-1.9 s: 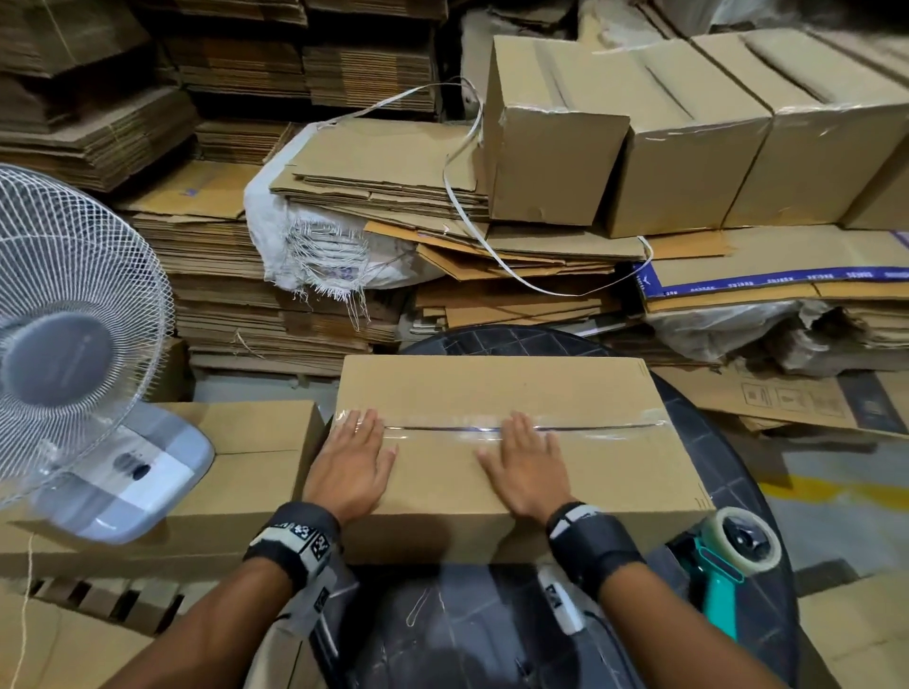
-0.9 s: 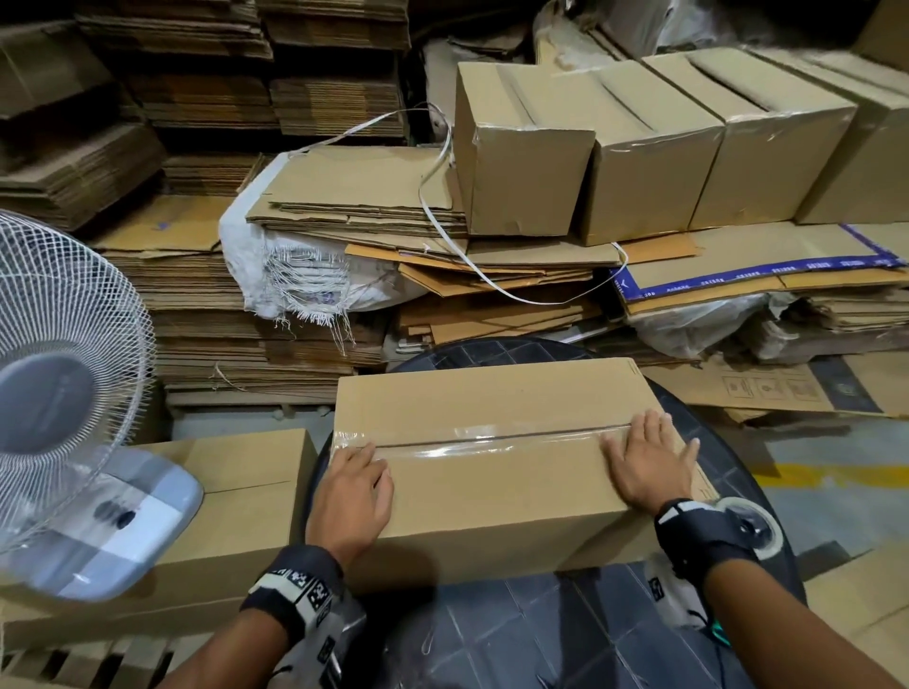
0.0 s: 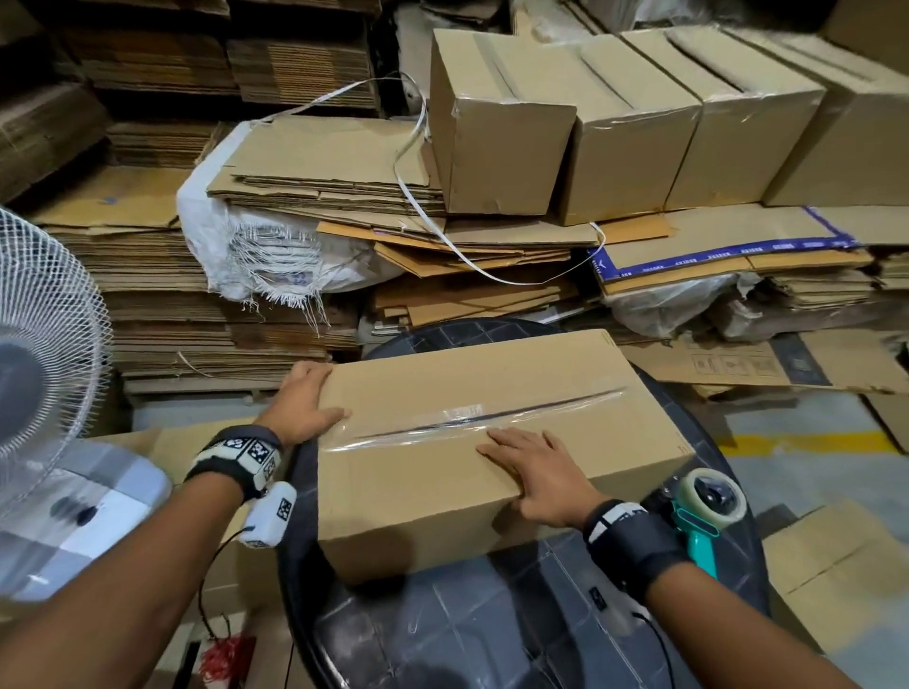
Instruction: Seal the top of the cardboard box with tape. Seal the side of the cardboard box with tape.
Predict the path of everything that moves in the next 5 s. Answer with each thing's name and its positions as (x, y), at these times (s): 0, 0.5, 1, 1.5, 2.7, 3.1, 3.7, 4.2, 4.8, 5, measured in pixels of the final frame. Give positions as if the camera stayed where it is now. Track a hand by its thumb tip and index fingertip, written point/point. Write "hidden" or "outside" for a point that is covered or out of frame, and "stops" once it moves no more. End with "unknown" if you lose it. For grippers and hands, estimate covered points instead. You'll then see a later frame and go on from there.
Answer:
long brown cardboard box: (490, 440) (497, 390) (514, 395) stops
teal tape dispenser with clear tape roll: (700, 514) (700, 514) (700, 514) (700, 514) (712, 514) (714, 515) (714, 478) (629, 419) (523, 415) (513, 419)
left hand: (349, 414)/(332, 368) (453, 439)/(398, 391) (491, 442)/(483, 410) (491, 443)/(479, 422) (629, 460)/(596, 426) (623, 461)/(597, 424) (614, 483)/(596, 437) (525, 394)/(547, 402) (466, 450)/(474, 437) (449, 450)/(453, 426)
right hand: (515, 502)/(479, 441) (557, 429)/(575, 434) (519, 472)/(537, 450) (513, 500)/(538, 427) (710, 563)/(722, 565) (676, 545)/(676, 551) (673, 524)/(678, 514) (614, 466)/(621, 468) (531, 468)/(542, 468) (530, 475)/(535, 471)

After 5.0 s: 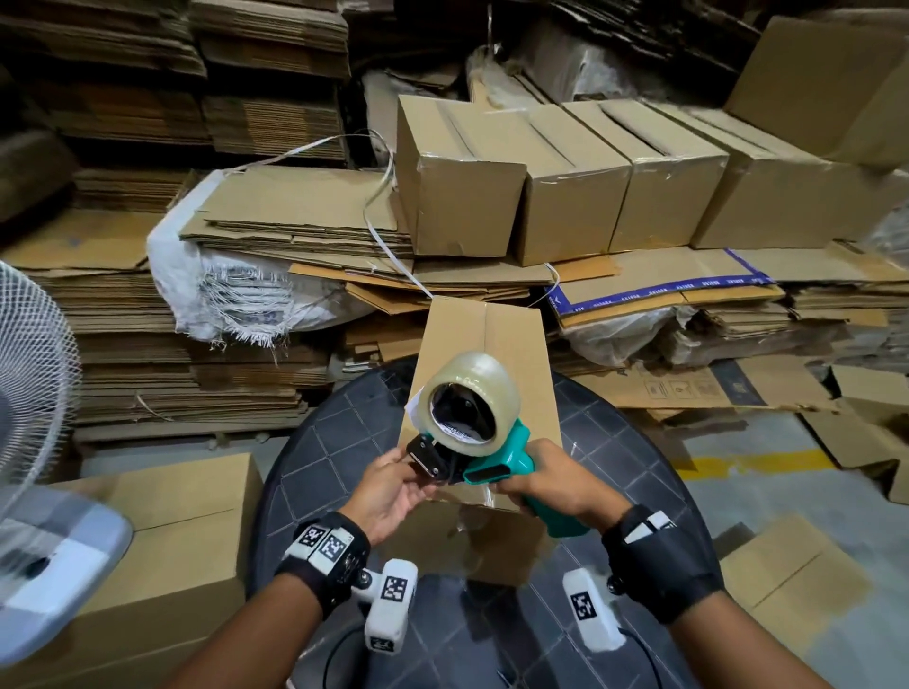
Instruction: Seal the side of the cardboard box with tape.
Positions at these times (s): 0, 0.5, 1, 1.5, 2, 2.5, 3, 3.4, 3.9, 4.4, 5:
teal tape dispenser with clear tape roll: (477, 435) (462, 437) (446, 444) (445, 444) (451, 458) (449, 462) (444, 457) (437, 453) (445, 461) (531, 476) (553, 481)
left hand: (420, 472)/(424, 450) (412, 482)/(419, 466) (403, 477)/(419, 471) (379, 489)/(395, 492) (368, 484)/(365, 491) (382, 502)/(377, 496) (379, 500)/(391, 491) (389, 469)/(382, 510) (390, 493)/(406, 507) (399, 485)/(390, 480) (451, 527)/(457, 486)
right hand: (495, 488)/(500, 484) (493, 484)/(496, 478) (485, 486)/(487, 477) (483, 486)/(483, 479) (476, 499)/(480, 490) (461, 497)/(472, 490) (469, 498)/(472, 488) (470, 493)/(478, 491) (482, 499)/(490, 492) (574, 513)/(584, 510) (598, 516)/(606, 505)

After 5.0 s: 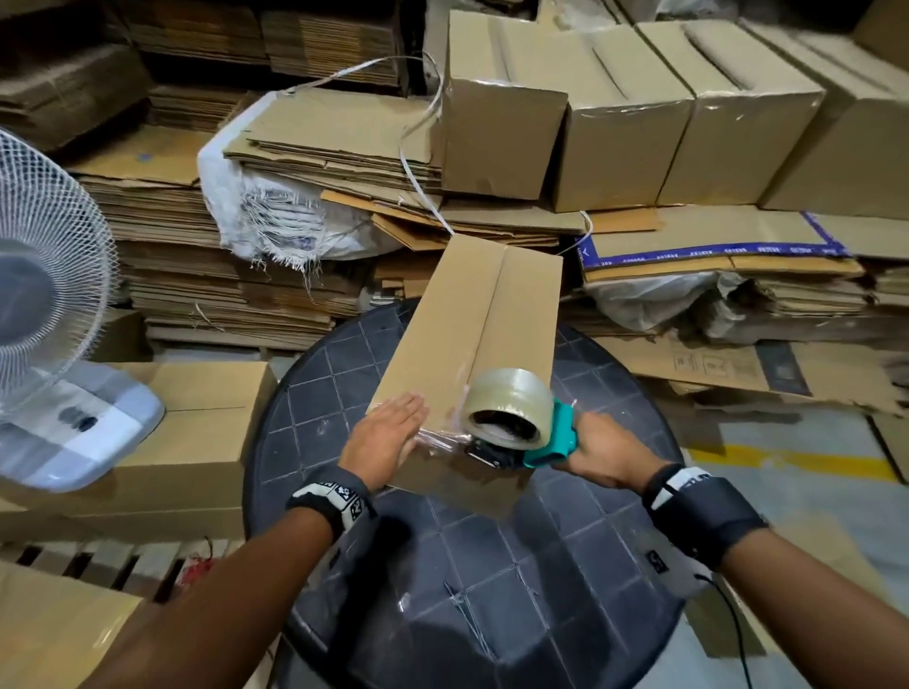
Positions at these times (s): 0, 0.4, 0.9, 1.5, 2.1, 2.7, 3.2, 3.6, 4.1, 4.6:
teal tape dispenser with clear tape roll: (517, 423) (540, 426) (567, 428) (595, 476) (607, 494) (607, 513) stops
left hand: (413, 448)/(424, 412) (450, 470)/(454, 421) (482, 460)/(477, 428) (486, 457)/(479, 423) (479, 459)/(476, 423) (484, 419)/(479, 374) (450, 401)/(457, 366) (442, 393)/(447, 358) (438, 390)/(442, 353) (466, 381)/(450, 343)
right hand: (543, 459)/(556, 451) (569, 465)/(576, 454) (602, 474)/(606, 465) (638, 512)/(644, 499) (595, 535)/(603, 541) (594, 429)/(581, 434) (555, 400)/(546, 409) (484, 395)/(539, 375) (507, 409)/(559, 388) (518, 402)/(545, 376)

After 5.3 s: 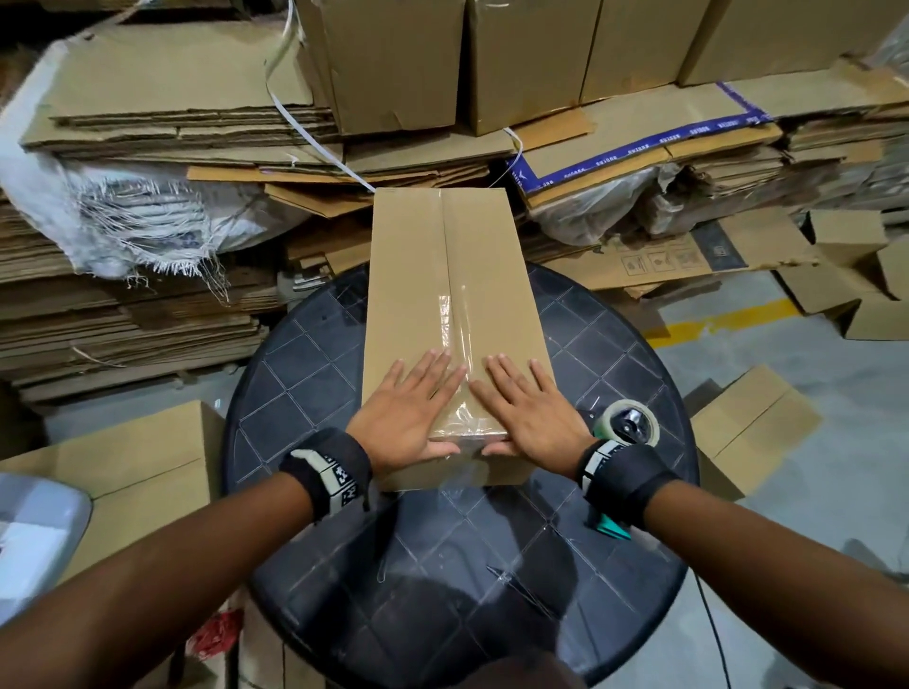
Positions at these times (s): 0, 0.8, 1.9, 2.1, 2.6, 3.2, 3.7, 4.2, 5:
long brown cardboard box: (456, 334) (456, 334) (456, 334) (456, 334) (456, 334) (456, 334) (456, 334) (456, 334) (428, 371)
left hand: (464, 449)/(459, 364) (348, 417)/(338, 401) (463, 424)/(421, 364) (467, 441)/(443, 369) (465, 444)/(447, 367) (465, 443)/(442, 363) (465, 444)/(439, 361) (465, 413)/(438, 355) (405, 452)/(379, 442)
right hand: (476, 449)/(479, 386) (481, 427)/(482, 389) (502, 434)/(501, 405) (531, 392)/(519, 384) (570, 394)/(585, 388) (542, 401)/(576, 401) (524, 402)/(556, 397) (525, 401)/(585, 387) (545, 434)/(545, 382)

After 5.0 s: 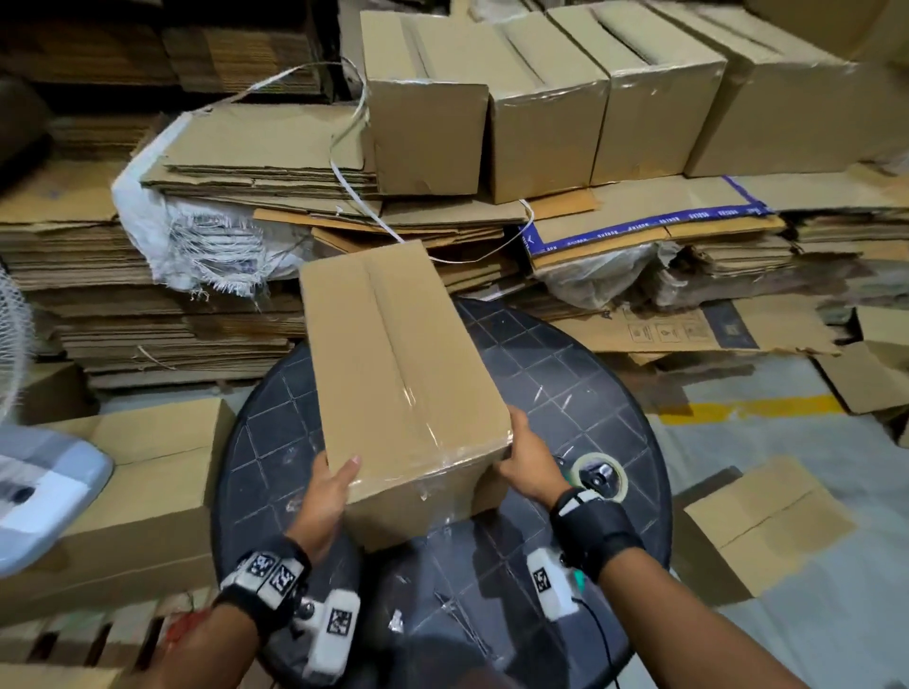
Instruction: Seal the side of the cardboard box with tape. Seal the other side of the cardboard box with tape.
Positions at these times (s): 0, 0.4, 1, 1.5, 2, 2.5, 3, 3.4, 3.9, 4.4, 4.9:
long brown cardboard box: (402, 391) (372, 395) (363, 393) (376, 386) (383, 376) (419, 365) stops
teal tape dispenser with clear tape roll: (592, 490) (592, 490) (592, 490) (592, 490) (592, 490) (592, 490) (580, 496) (577, 498) (585, 486) (547, 393) (435, 384)
left hand: (361, 452)/(346, 445) (401, 478)/(382, 459) (321, 433)/(340, 411) (218, 417)/(200, 394) (248, 359)/(231, 341) (352, 407)/(326, 393) (484, 434)/(466, 390) (502, 440)/(473, 398) (496, 443)/(474, 397) (463, 377)/(468, 382) (371, 395)/(388, 396)
right hand: (492, 458)/(500, 412) (485, 413)/(478, 389) (477, 432)/(459, 383) (410, 415)/(395, 382) (398, 412)/(424, 391) (465, 415)/(494, 388) (578, 524)/(595, 527) (552, 529)/(563, 555) (561, 525)/(556, 511) (543, 439)/(549, 436) (437, 435)/(442, 434)

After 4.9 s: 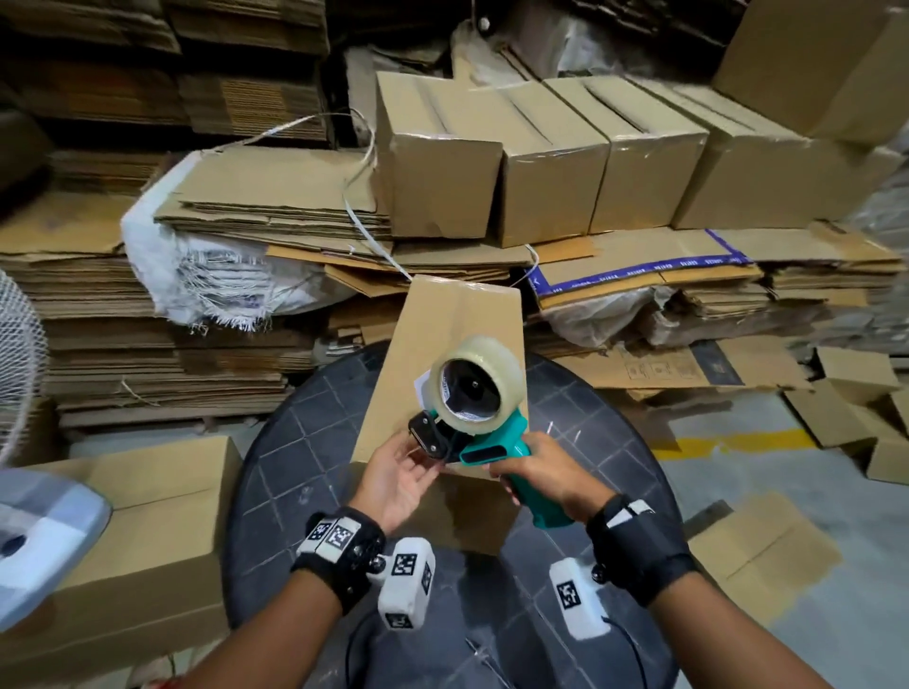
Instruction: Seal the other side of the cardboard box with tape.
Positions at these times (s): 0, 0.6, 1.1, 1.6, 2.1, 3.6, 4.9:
teal tape dispenser with clear tape roll: (480, 419) (440, 412) (436, 421) (424, 423) (429, 419) (416, 435) (400, 428)
left hand: (416, 430)/(431, 431) (361, 445)/(377, 425) (378, 455)/(379, 440) (361, 454)/(375, 451) (363, 452)/(376, 449) (340, 455)/(342, 463) (355, 453)/(375, 456)
right hand: (489, 469)/(494, 469) (448, 471)/(455, 468) (447, 479)/(452, 475) (447, 477)/(450, 472) (451, 469)/(456, 463) (434, 469)/(445, 462) (423, 467)/(436, 465)

